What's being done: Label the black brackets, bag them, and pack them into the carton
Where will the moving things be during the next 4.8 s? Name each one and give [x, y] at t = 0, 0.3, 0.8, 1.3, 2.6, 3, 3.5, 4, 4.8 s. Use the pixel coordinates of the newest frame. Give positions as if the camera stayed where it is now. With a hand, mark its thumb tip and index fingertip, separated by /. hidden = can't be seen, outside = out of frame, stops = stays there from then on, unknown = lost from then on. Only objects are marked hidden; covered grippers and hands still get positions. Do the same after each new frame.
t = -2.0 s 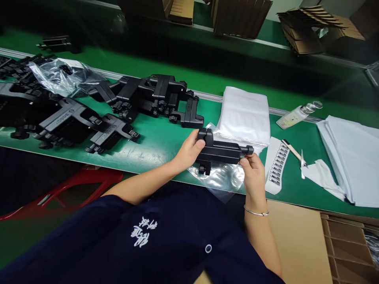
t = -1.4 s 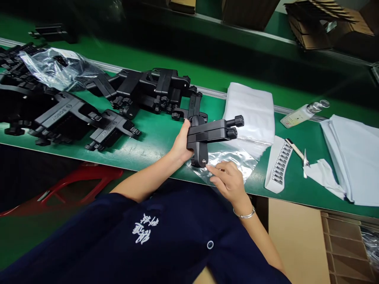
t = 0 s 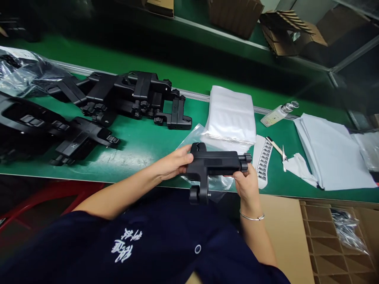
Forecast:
black plastic bracket: [214, 165] [213, 166] [207, 169] [200, 158] [210, 162] stops
small label sticker: hidden hidden hidden hidden [275, 187] [208, 163] stops
left hand: [195, 156]/[204, 149] [195, 151]/[203, 160] [208, 154]/[210, 163] [196, 146]/[195, 136] [215, 159]/[221, 155] [197, 161]/[205, 148] [200, 164]/[207, 151] [200, 164]/[207, 151] [201, 172]/[208, 170]
right hand: [234, 172]/[230, 160] [230, 166]/[228, 160] [206, 177]/[223, 174] [275, 180]/[269, 178] [281, 188]/[277, 191] [213, 159]/[214, 164] [213, 162]/[215, 168] [211, 162]/[215, 168] [219, 169]/[218, 156]

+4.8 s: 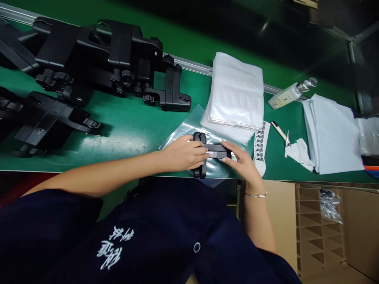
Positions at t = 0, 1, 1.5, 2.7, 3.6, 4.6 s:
black plastic bracket: [210, 151] [231, 149] [257, 161] [219, 187] hidden [236, 188]
clear plastic bag: [195, 142] [190, 147] [173, 137] [165, 133] [194, 139] [195, 151]
small label sticker: [211, 154] hidden hidden [231, 184] hidden hidden
left hand: [204, 162]/[210, 158] [188, 146]/[191, 146] [218, 182]/[222, 164] [194, 155]/[195, 154] [236, 190]/[252, 185] [233, 191]/[264, 160]
right hand: [222, 158]/[221, 144] [245, 162]/[238, 148] [273, 178]/[262, 163] [244, 189]/[233, 177] unknown

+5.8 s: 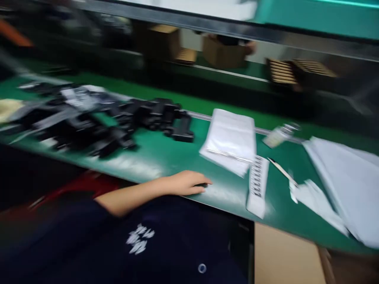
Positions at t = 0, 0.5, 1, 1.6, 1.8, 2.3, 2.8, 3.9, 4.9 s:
black plastic bracket: hidden [59, 126] [144, 143] [194, 178] [192, 174] [189, 171] [183, 170] [194, 169] [184, 160]
left hand: [203, 188]/[211, 185] [59, 113]/[53, 111] [147, 143]/[167, 140] [186, 169]/[190, 161] [181, 177]/[188, 162] [174, 183]/[178, 150] [170, 165]/[180, 152] unknown

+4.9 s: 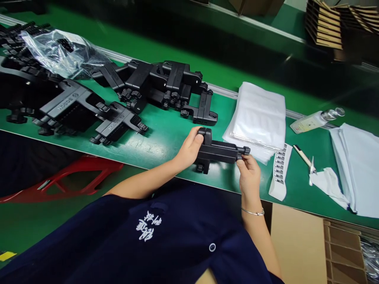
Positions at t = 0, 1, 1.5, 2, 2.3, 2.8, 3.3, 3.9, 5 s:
black plastic bracket: [217, 151] [215, 148] [231, 160] [238, 170] [254, 172] [238, 171] [224, 158] [225, 160] [228, 163]
metal tweezers: [312, 170] [312, 170] [312, 170] [312, 170] [312, 170] [312, 170] [313, 166] [323, 167] [352, 197]
small white wiping cloth: [328, 184] [328, 184] [328, 184] [328, 184] [328, 184] [328, 184] [328, 184] [306, 180] [305, 189]
right hand: [240, 157]/[238, 158] [242, 164]/[235, 154] [247, 163]/[244, 155] [257, 170]/[245, 162] [270, 192]/[271, 165] [256, 182]/[258, 163] [308, 173]/[306, 174] [330, 175]/[324, 172] [353, 193]/[339, 192]

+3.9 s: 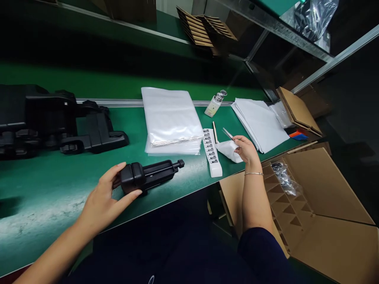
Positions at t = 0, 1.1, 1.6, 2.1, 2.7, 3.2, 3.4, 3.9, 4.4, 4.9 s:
black plastic bracket: [148, 176] [152, 178] [155, 180] [147, 186] [140, 185] [146, 183] [144, 178] stops
metal tweezers: [231, 136] [252, 147] [246, 158] [202, 184] [176, 195] [169, 205] [175, 186] [205, 161] [185, 182] [182, 179]
small white wiping cloth: [229, 150] [234, 156] [232, 155] [173, 173] [162, 174] [162, 170] [160, 166] [188, 161] [172, 168] [166, 169]
left hand: [136, 186]/[124, 162] [138, 189]/[131, 167] [142, 193]/[136, 167] [143, 198]/[134, 178] [141, 198]/[126, 183] [141, 193]/[133, 183] [141, 190]/[132, 181] [135, 193]/[112, 168] [144, 191]/[130, 168] [144, 191]/[130, 168]
right hand: [235, 140]/[234, 138] [251, 144]/[247, 147] [246, 155]/[243, 152] [204, 180]/[200, 178] [171, 195]/[157, 189] [166, 201]/[149, 200] [170, 185]/[161, 182] [214, 159]/[210, 156] [183, 182]/[174, 178] [175, 179]/[165, 178]

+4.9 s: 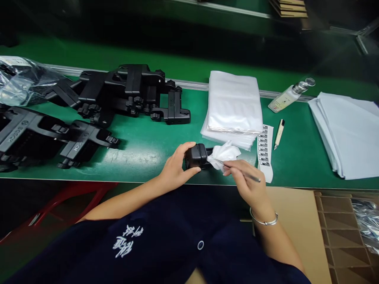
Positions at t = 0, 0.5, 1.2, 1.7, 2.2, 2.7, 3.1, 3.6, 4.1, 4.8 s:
black plastic bracket: [203, 156] [206, 161] [202, 160] [200, 160] [201, 165] [201, 168] [201, 169] [192, 154] [191, 149] [192, 151]
metal tweezers: [240, 170] [227, 189] [214, 182] [225, 176] [233, 172] [226, 160] [226, 159] [235, 156] [224, 162] [226, 154]
small white wiping cloth: [224, 155] [221, 158] [219, 161] [216, 163] [218, 169] [218, 174] [216, 175] [210, 153] [210, 149] [209, 154]
left hand: [199, 167]/[194, 144] [195, 170]/[197, 159] [193, 175]/[200, 175] [193, 176]/[197, 170] [195, 182]/[203, 173] [199, 183]/[206, 176] [199, 182]/[205, 174] [189, 167]/[176, 146] [190, 161]/[180, 137] [191, 161]/[182, 137]
right hand: [232, 168]/[224, 163] [221, 183]/[216, 172] [210, 188]/[202, 178] [228, 175]/[220, 173] [224, 167]/[219, 157] [219, 161]/[215, 163] [220, 162]/[217, 163] [243, 150]/[240, 154] [222, 159]/[220, 156] [219, 153]/[216, 146]

